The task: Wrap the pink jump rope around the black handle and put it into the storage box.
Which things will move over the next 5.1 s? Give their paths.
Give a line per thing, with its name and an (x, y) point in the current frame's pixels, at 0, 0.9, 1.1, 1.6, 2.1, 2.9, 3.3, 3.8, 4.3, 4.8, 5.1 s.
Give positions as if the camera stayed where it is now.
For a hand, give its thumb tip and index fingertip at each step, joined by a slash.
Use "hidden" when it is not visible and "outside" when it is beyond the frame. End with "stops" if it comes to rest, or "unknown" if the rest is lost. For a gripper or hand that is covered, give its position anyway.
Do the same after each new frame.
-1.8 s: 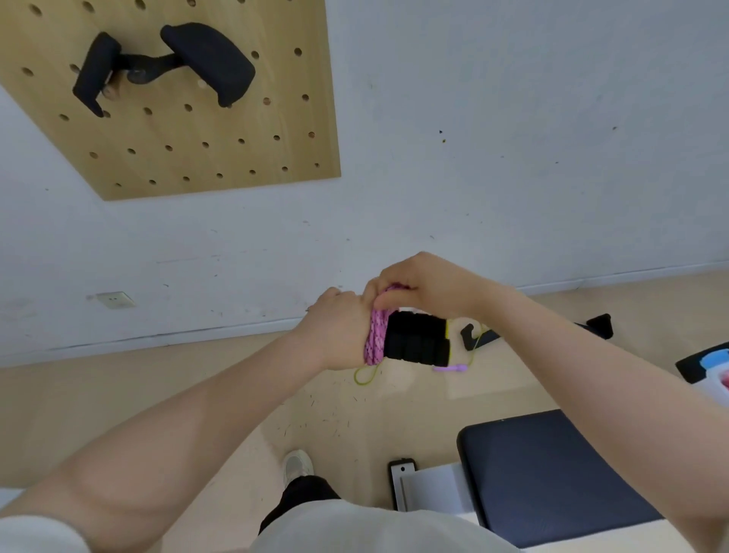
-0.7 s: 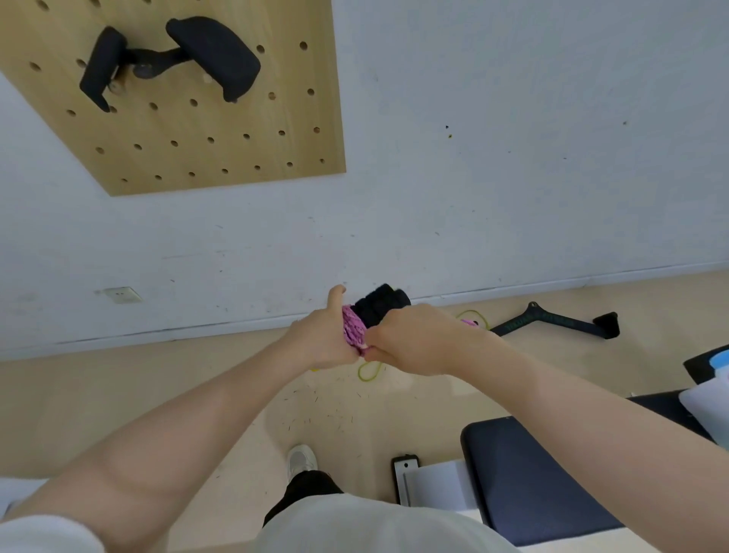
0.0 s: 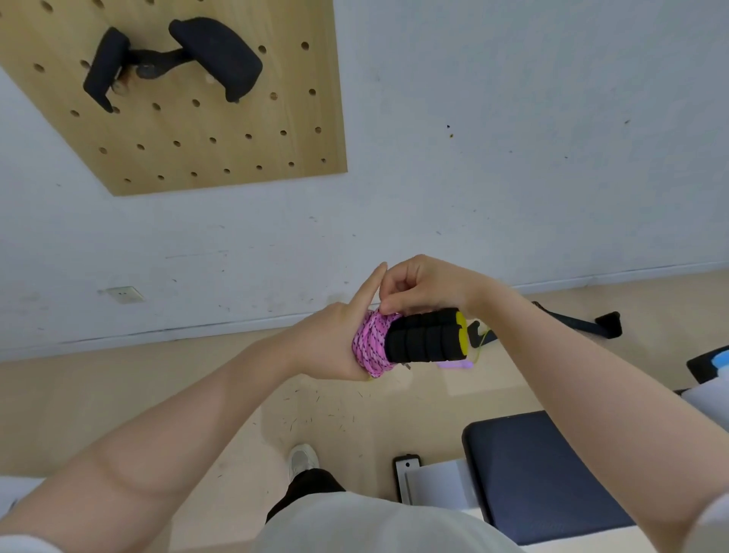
pink jump rope with black and yellow handles: (385, 342) (362, 291) (355, 308) (363, 323) (380, 332) (353, 290) (372, 280) (473, 289) (700, 344) outside outside
left hand: (385, 367)/(388, 261) (383, 257)/(373, 257) (380, 280)/(366, 271) (382, 292)/(380, 288) (391, 307)/(396, 298) (346, 253)/(355, 262) (369, 238)/(382, 253) (470, 257)/(484, 275) (687, 306)/(715, 325) outside outside
right hand: (377, 309)/(389, 310) (359, 290)/(368, 282) (374, 308)/(389, 318) (392, 278)/(391, 275) (401, 267)/(409, 273) (375, 307)/(389, 315) (400, 307)/(388, 309) (454, 280)/(476, 269) (683, 326)/(672, 327) outside outside

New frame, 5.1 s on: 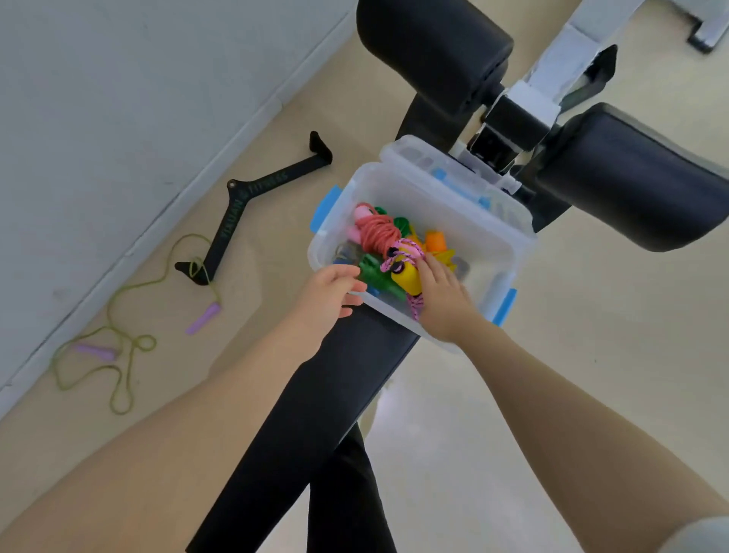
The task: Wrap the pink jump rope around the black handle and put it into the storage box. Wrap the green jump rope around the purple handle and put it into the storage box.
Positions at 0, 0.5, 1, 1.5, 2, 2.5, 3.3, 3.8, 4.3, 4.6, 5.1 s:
pink jump rope with black and yellow handles: (409, 274) (425, 278) stops
green jump rope with purple handles: (137, 327) (137, 327) (137, 327) (137, 327) (135, 332) (118, 345) outside outside outside outside hidden
left hand: (350, 278)/(361, 270) (238, 331)/(252, 308) outside/(3, 425) (91, 387)/(103, 375) (108, 360)/(111, 349) (100, 362)/(95, 366) outside outside unknown
right hand: (420, 302)/(421, 254) (321, 307)/(302, 285) (103, 386)/(108, 375) (160, 361)/(158, 353) (190, 330)/(190, 327) (139, 352)/(131, 351) outside outside outside unknown

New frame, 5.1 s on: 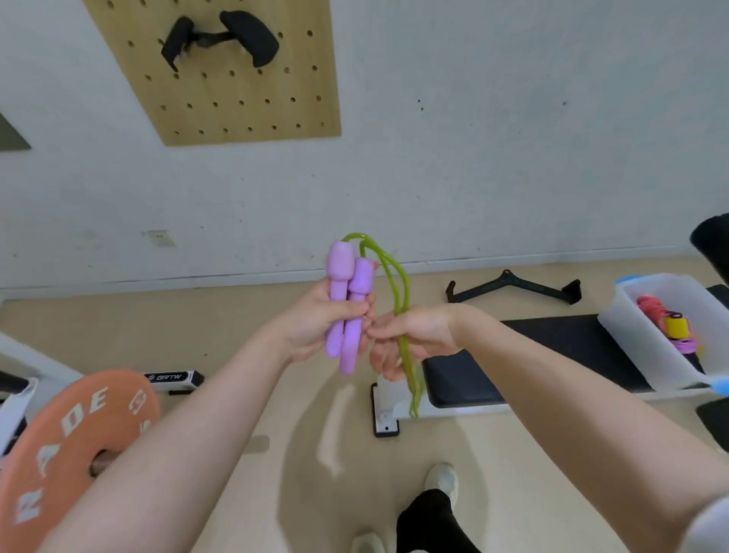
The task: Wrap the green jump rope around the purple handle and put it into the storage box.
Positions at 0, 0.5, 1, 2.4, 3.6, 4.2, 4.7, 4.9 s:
green jump rope with purple handles: (350, 303) (345, 299) (365, 303) (350, 354) (341, 325) (389, 314) (359, 309) (334, 314)
left hand: (365, 308)/(372, 292) (364, 299)/(369, 298) (380, 286)/(385, 265) (329, 344)/(345, 335) (318, 320)/(322, 299) (365, 325)/(372, 303) (344, 325)/(340, 283) (316, 315)/(311, 286)
right hand: (365, 337)/(363, 355) (353, 301)/(357, 306) (360, 355)/(357, 309) (382, 327)/(398, 334) (350, 355)/(358, 353) (378, 297)/(381, 307) (347, 347)/(349, 359) (339, 384)/(351, 395)

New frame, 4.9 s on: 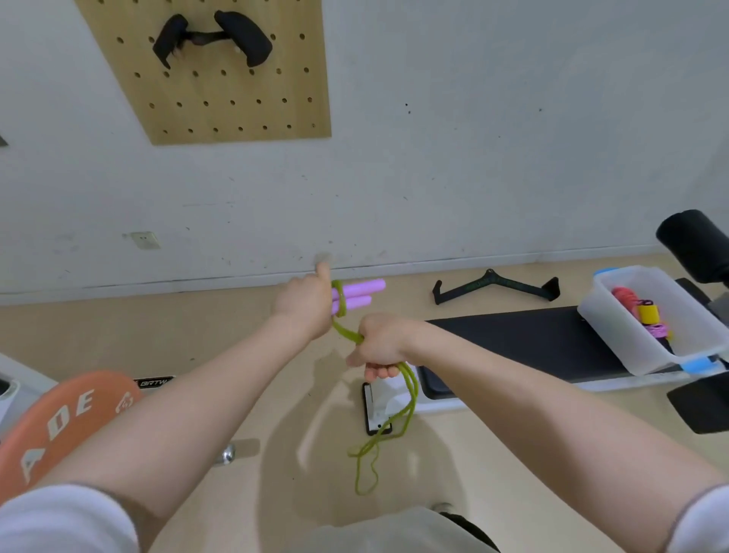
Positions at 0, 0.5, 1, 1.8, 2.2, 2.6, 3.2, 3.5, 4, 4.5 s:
green jump rope with purple handles: (341, 298) (379, 304) (408, 244) (496, 270) (467, 247) (400, 250) (406, 276) (387, 278) (361, 264) (362, 268)
left hand: (323, 298)/(317, 271) (360, 297)/(384, 215) (397, 254)/(386, 179) (494, 275)/(519, 189) (470, 253)/(470, 200) (382, 256)/(375, 247) (411, 288)/(412, 208) (408, 287)/(406, 215) (359, 283)/(357, 259) (341, 274)/(339, 259)
right hand: (350, 360)/(364, 368) (379, 252)/(390, 271) (410, 267)/(405, 292) (481, 240)/(488, 250) (468, 249)/(470, 257) (425, 286)/(439, 297) (402, 245)/(419, 250) (395, 265)/(383, 250) (385, 302)/(388, 303) (399, 289)/(410, 298)

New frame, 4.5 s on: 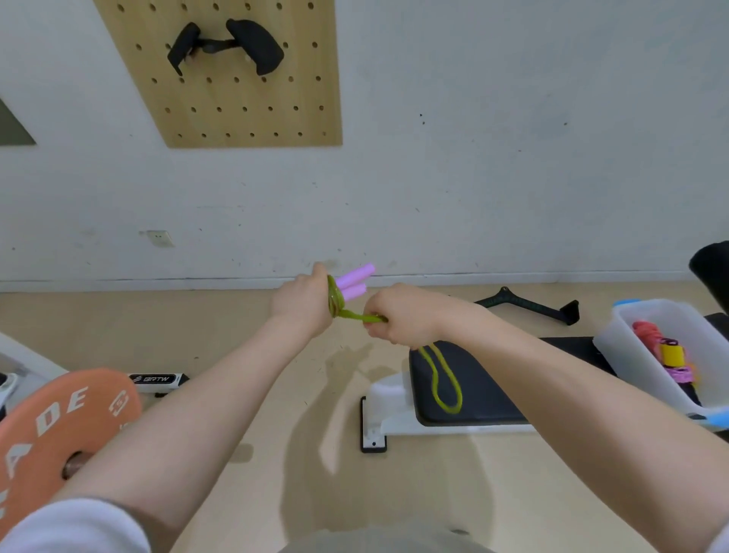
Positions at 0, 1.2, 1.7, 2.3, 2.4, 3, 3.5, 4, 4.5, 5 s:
green jump rope with purple handles: (337, 295) (313, 293) (386, 373) (365, 310) (354, 310) (319, 308) (329, 344) (335, 376) (339, 351) (360, 355)
left hand: (317, 299)/(317, 282) (321, 290)/(314, 290) (375, 373)/(392, 350) (370, 344)/(378, 282) (361, 344)/(371, 318) (328, 319)/(334, 333) (326, 388)/(355, 288) (343, 404)/(362, 366) (349, 347)/(358, 334) (372, 358)/(373, 338)
right hand: (370, 324)/(383, 333) (358, 353)/(361, 357) (379, 336)/(405, 316) (363, 303)/(361, 312) (372, 316)/(365, 324) (315, 324)/(330, 354) (342, 326)/(361, 361) (347, 346)/(377, 351) (373, 286)/(367, 281) (408, 301)/(411, 301)

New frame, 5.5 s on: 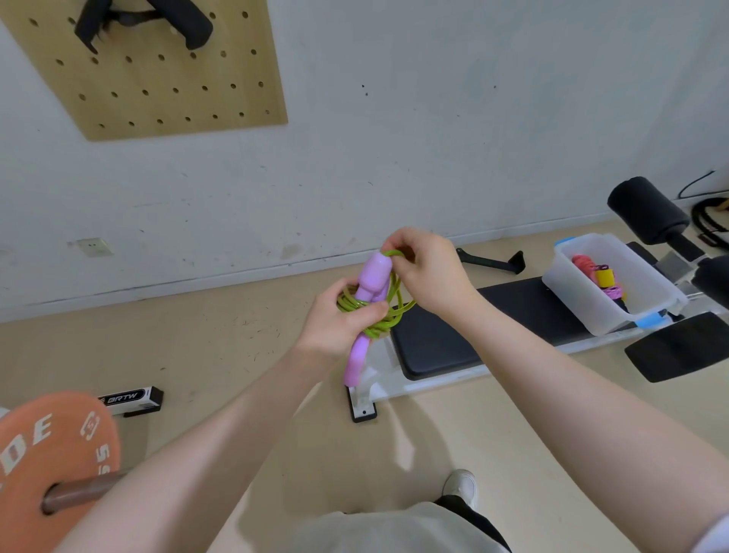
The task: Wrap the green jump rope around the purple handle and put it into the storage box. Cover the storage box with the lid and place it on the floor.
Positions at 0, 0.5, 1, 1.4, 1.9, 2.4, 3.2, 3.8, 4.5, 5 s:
green jump rope with purple handles: (370, 310) (341, 297) (351, 298) (329, 296) (315, 289) (464, 263) (614, 257) (629, 245) (631, 268) (628, 290)
left hand: (387, 305)/(381, 289) (357, 294)/(347, 279) (368, 298)/(353, 280) (337, 278)/(335, 284) (312, 270)/(320, 269) (489, 247)/(493, 242) (623, 248)/(619, 254) (634, 237)/(626, 249) (594, 271)/(564, 267) (597, 278)/(580, 278)
right hand: (395, 257)/(379, 250) (362, 262)/(364, 245) (369, 270)/(358, 243) (354, 290)/(354, 285) (336, 278)/(328, 295) (473, 247)/(473, 241) (634, 245)/(624, 246) (631, 242)/(633, 245) (627, 274)/(627, 254) (606, 270)/(593, 264)

